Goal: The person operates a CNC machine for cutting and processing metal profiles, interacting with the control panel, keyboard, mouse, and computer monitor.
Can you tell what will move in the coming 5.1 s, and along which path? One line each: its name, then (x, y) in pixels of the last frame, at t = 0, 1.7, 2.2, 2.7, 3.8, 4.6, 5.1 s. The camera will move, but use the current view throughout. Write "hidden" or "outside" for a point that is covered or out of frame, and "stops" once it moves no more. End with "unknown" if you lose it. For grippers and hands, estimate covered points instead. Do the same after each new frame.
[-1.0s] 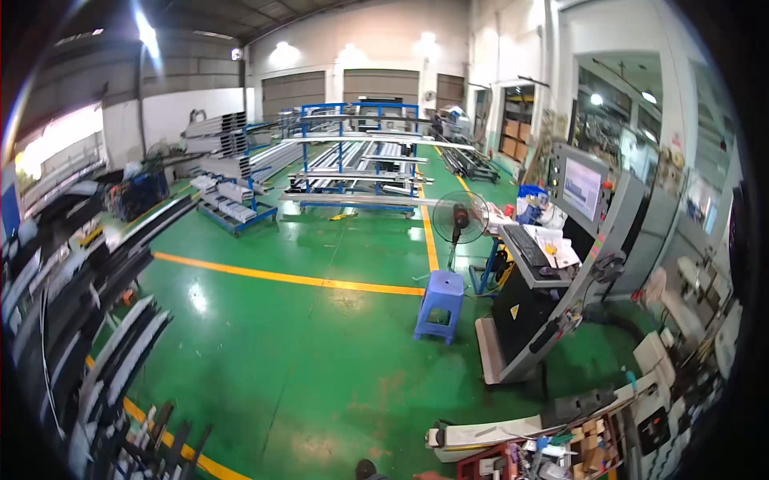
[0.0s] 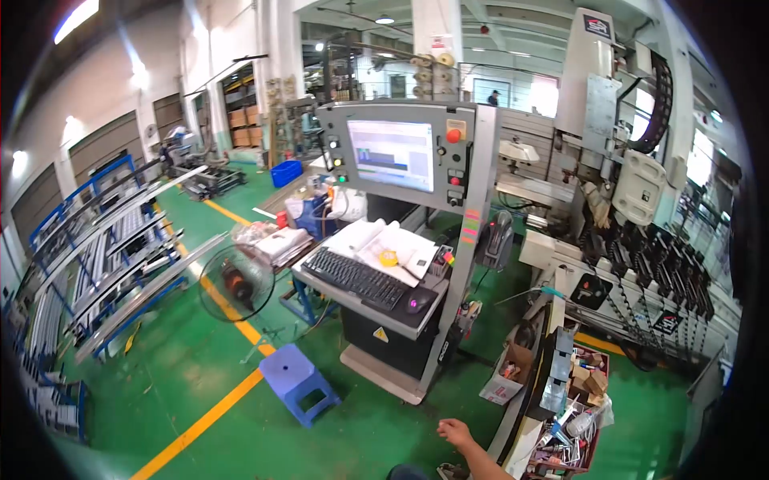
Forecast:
black computer mouse: (418, 301) hidden (419, 285) (414, 292) stops

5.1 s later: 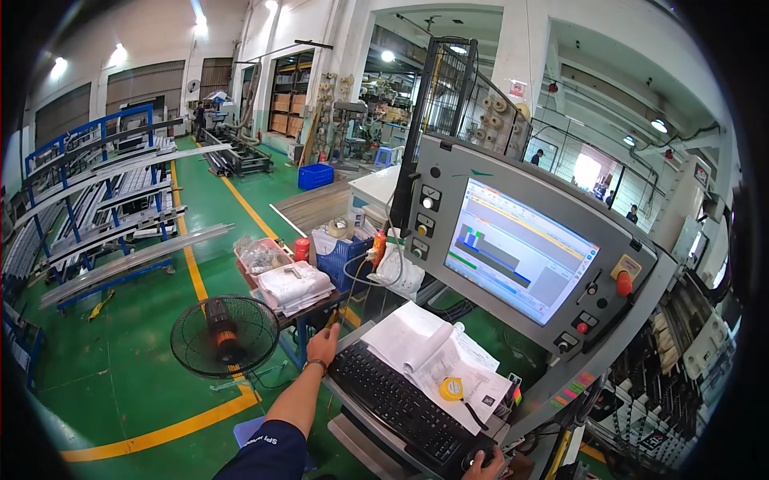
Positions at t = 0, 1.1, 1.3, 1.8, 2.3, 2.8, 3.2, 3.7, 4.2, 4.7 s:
black wired handheld controller: (332, 320) (332, 320) (332, 320) (331, 321) (342, 323) (346, 323) stops

